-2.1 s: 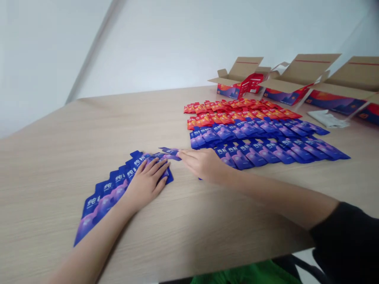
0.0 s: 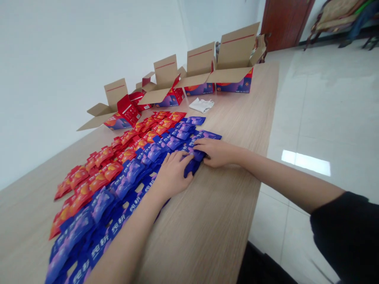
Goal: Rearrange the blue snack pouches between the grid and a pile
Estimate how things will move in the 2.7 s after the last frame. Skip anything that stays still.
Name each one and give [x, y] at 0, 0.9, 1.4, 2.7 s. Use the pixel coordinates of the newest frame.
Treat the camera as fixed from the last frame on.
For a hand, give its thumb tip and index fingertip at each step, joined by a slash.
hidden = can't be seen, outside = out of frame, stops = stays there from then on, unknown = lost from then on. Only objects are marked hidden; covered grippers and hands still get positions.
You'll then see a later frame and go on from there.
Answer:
left hand: [189, 172]/[196, 158] [186, 162]/[198, 151] [193, 148]/[193, 149] unknown
right hand: [205, 159]/[193, 151] [205, 152]/[194, 147] [203, 148]/[192, 146] unknown

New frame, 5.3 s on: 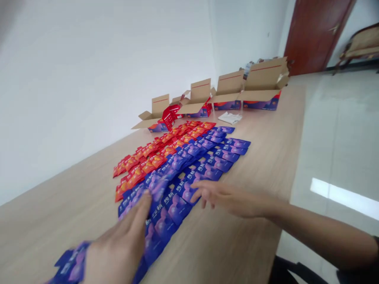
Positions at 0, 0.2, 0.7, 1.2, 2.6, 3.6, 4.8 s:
blue snack pouch: hidden [210, 180] [252, 173] [246, 140] [239, 143] [237, 147] [235, 143]
right hand: [201, 189]/[196, 199] [210, 178]/[207, 193] [256, 157]/[252, 167] [270, 143]/[258, 142] [251, 141]/[236, 138] [245, 142]/[237, 140] [249, 139]/[241, 134]

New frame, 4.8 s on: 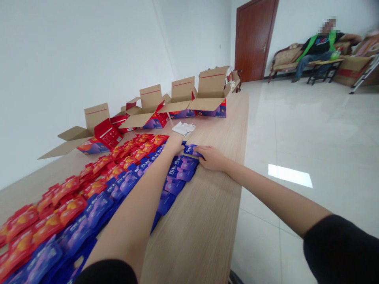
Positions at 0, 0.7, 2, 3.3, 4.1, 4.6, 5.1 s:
left hand: [185, 147]/[183, 143] [182, 164]/[178, 159] [180, 182]/[175, 170] [131, 271]/[131, 235] [131, 270]/[132, 236] [130, 271]/[133, 237] outside/[104, 272]
right hand: [200, 158]/[193, 152] [198, 158]/[193, 148] [195, 161]/[191, 150] [176, 215]/[162, 197] [177, 147]/[179, 144] [188, 144]/[190, 140] unknown

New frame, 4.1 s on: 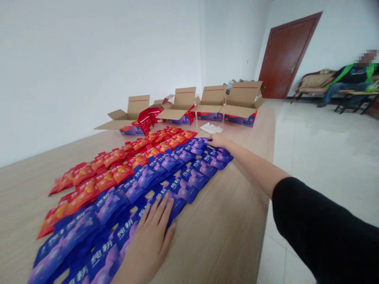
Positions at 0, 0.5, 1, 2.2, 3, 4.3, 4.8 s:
left hand: [171, 226]/[174, 201] [171, 226]/[174, 202] [160, 250]/[163, 215] outside unknown
right hand: [206, 142]/[207, 140] [216, 142]/[217, 139] unknown

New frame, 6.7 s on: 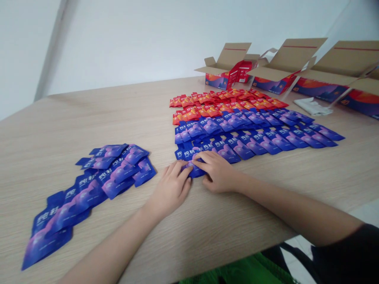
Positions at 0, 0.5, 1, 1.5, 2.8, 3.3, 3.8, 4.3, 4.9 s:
blue snack pouch: [135, 155] [135, 155] [135, 155] [135, 155] [192, 176] [192, 193] [199, 179] [211, 155] [212, 154]
left hand: [190, 179]/[195, 170] [190, 180]/[197, 172] [191, 180]/[197, 173] [143, 158]/[132, 148] [171, 177]/[179, 177] [189, 189]/[199, 182] [182, 179]/[194, 166] [194, 174]/[200, 158] [195, 175]/[198, 160]
right hand: [206, 177]/[192, 166] [207, 174]/[200, 171] [205, 173]/[199, 172] [208, 169]/[201, 172] [198, 184]/[194, 162] [206, 184]/[203, 186] [220, 179]/[205, 182] [219, 157]/[207, 157] [210, 170]/[208, 160]

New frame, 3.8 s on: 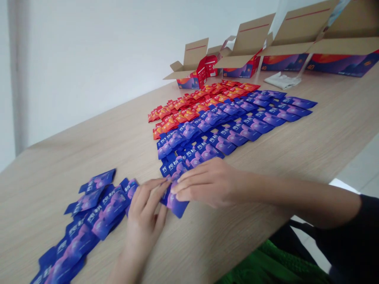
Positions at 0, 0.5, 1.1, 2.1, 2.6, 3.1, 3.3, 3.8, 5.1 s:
blue snack pouch: [176, 198] [194, 162] [194, 161] [190, 164] stops
blue snack pouch: [109, 214] [109, 214] [109, 214] [114, 205] [120, 203] [121, 200] [120, 198] [109, 179] [182, 200]
left hand: [165, 199]/[172, 184] [182, 186]/[183, 168] [183, 187]/[183, 170] [134, 188]/[125, 183] [141, 203]/[129, 184] [141, 194]/[135, 192] [140, 192]/[137, 196] [105, 193]/[107, 188] [172, 188]/[172, 216]
right hand: [192, 194]/[178, 202] [202, 162]/[190, 165] [195, 178]/[192, 169] [198, 165]/[192, 166] [200, 165]/[195, 170] [201, 163]/[197, 168] [201, 163]/[197, 168] [200, 167]/[195, 173] [195, 202]/[181, 184]

